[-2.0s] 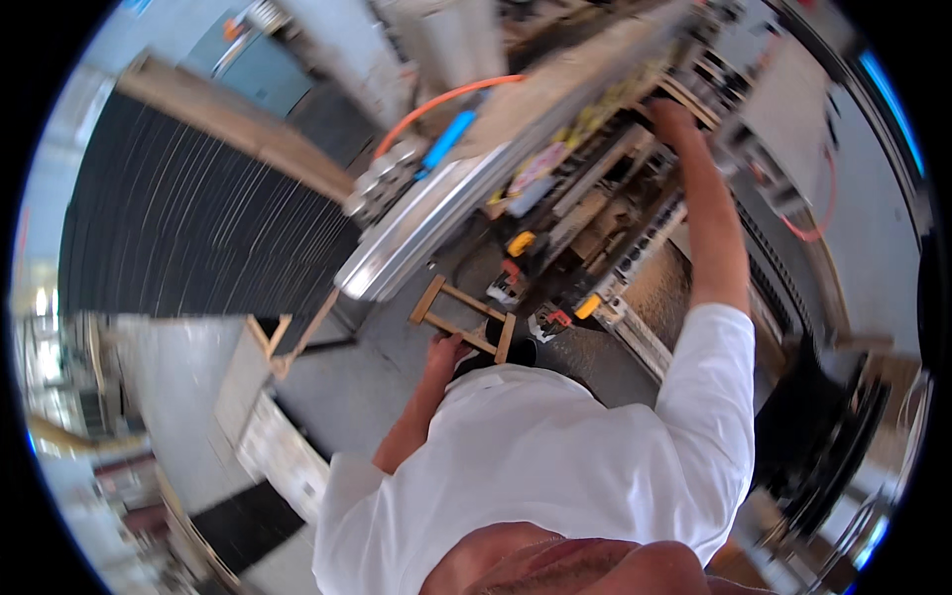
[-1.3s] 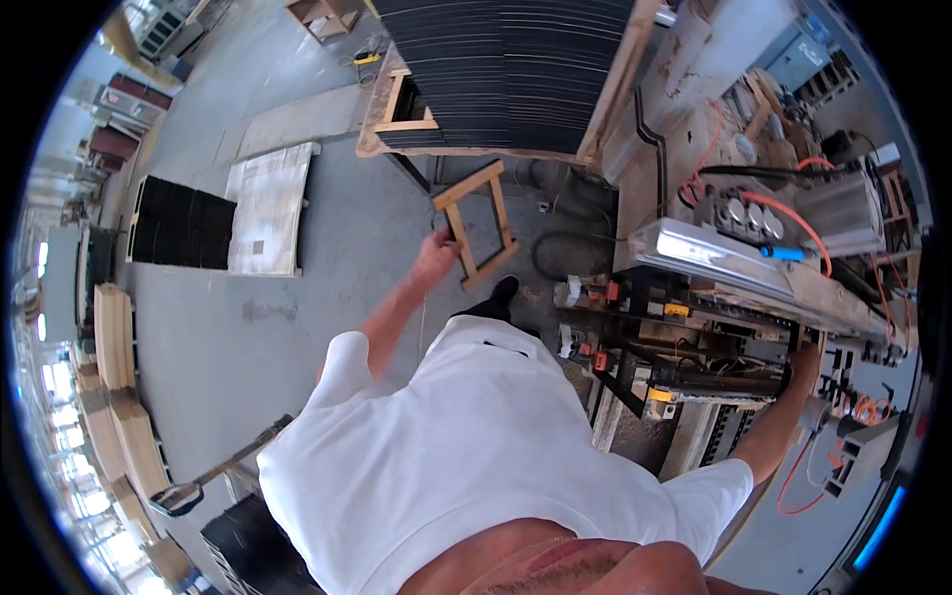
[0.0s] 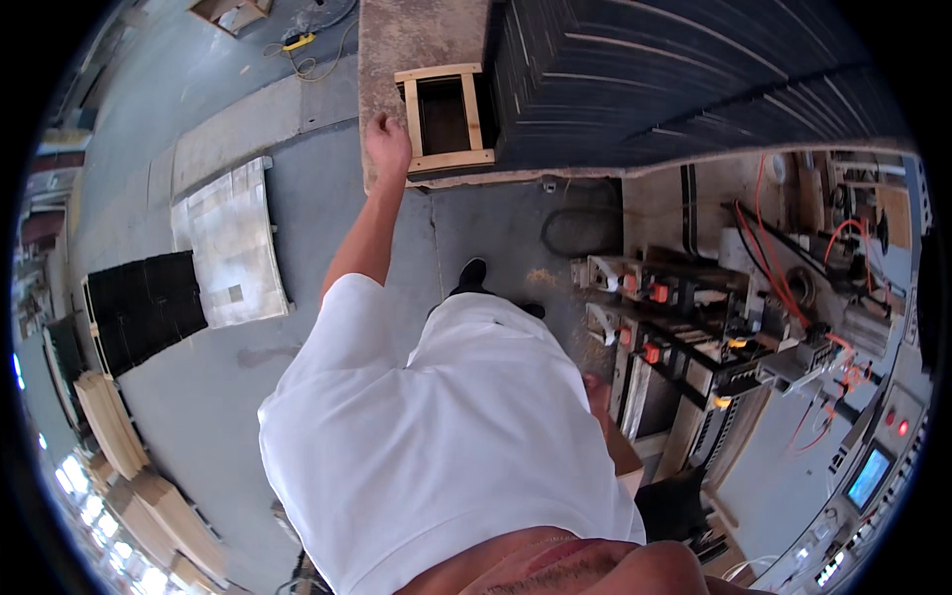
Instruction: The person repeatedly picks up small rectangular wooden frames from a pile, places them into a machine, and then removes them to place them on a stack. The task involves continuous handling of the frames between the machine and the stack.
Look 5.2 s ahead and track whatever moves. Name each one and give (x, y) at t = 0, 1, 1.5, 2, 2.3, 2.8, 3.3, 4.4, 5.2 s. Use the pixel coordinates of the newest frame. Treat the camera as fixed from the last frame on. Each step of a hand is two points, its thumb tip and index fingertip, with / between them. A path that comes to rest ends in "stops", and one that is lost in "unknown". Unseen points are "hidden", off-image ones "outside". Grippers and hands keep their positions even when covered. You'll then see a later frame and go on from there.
small rectangular wooden frame: hidden (808, 356) (808, 356) (800, 341) (780, 354) (770, 367) (730, 388) (669, 331) (662, 338)
small rectangular wooden frame: hidden (608, 594) outside (686, 513) (739, 447) (764, 371) (776, 352) (802, 330) (799, 320)
left hand: (392, 118)/(389, 113) (615, 355)/(616, 351) (765, 354)/(761, 352) (796, 329)/(786, 322) (769, 340)/(762, 336) (747, 349)/(745, 351) (691, 354)/(694, 351) (627, 300)/(620, 296) (625, 314)/(617, 310)
right hand: (581, 379)/(579, 378) outside outside (682, 528)/(694, 529) (728, 469)/(738, 467) (748, 381)/(756, 381) (762, 360)/(771, 355) (794, 337)/(797, 328) (788, 322)/(790, 318)

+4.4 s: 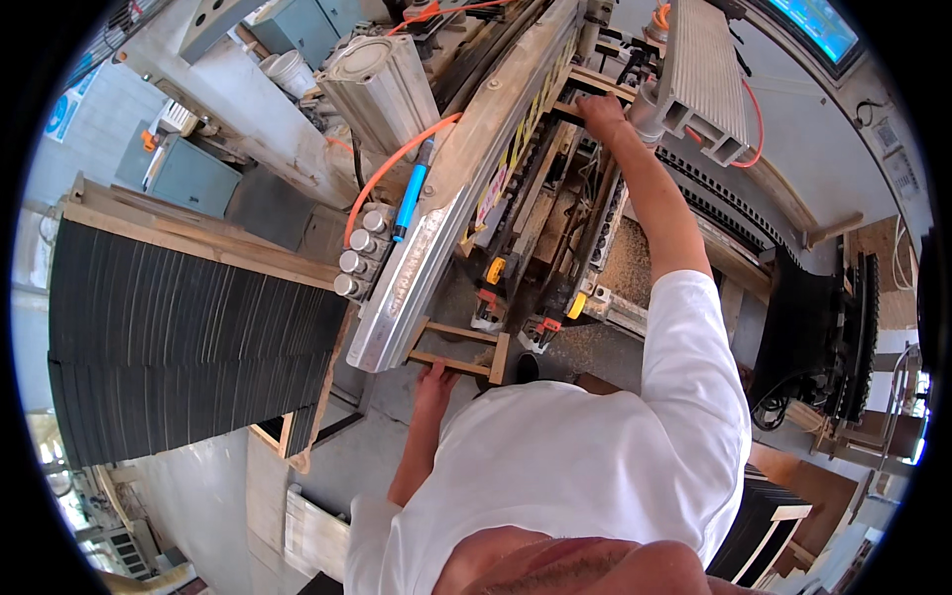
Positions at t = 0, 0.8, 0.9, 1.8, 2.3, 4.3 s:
small rectangular wooden frame: (458, 350) (472, 354) (475, 353) (412, 407) (285, 465) (271, 433)
small rectangular wooden frame: (771, 544) (771, 544) (771, 544) hidden hidden (748, 571)
left hand: (439, 360)/(443, 358) (463, 361)/(464, 361) (466, 358)/(468, 359) (420, 409)/(420, 406) (287, 477)/(286, 469) (448, 401)/(444, 386)
right hand: (595, 115)/(585, 107) (581, 118)/(576, 114) (589, 116)/(585, 112) (590, 106)/(588, 100) (564, 127)/(570, 116) (754, 542)/(769, 543)

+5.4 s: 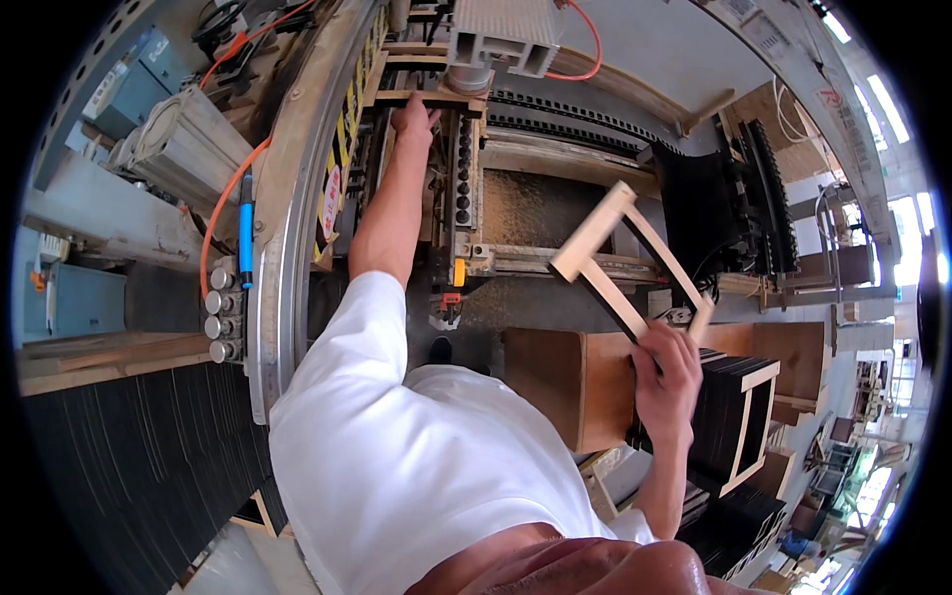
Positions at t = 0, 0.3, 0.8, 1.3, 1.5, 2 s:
small rectangular wooden frame: (425, 83) (414, 139) (407, 170) (421, 314) (399, 335) (363, 370)
small rectangular wooden frame: (634, 272) (495, 164) (425, 144) (422, 111) (418, 98) (418, 70)
left hand: (417, 91)/(416, 98) (422, 170)/(423, 166) (411, 190)/(413, 184) (408, 355)/(404, 336) (391, 373)/(388, 355) (352, 394)/(353, 384)
right hand: (645, 350)/(649, 343) (521, 212)/(519, 203) (448, 181)/(442, 166) (432, 134)/(427, 124) (428, 117)/(420, 110) (427, 85)/(424, 87)

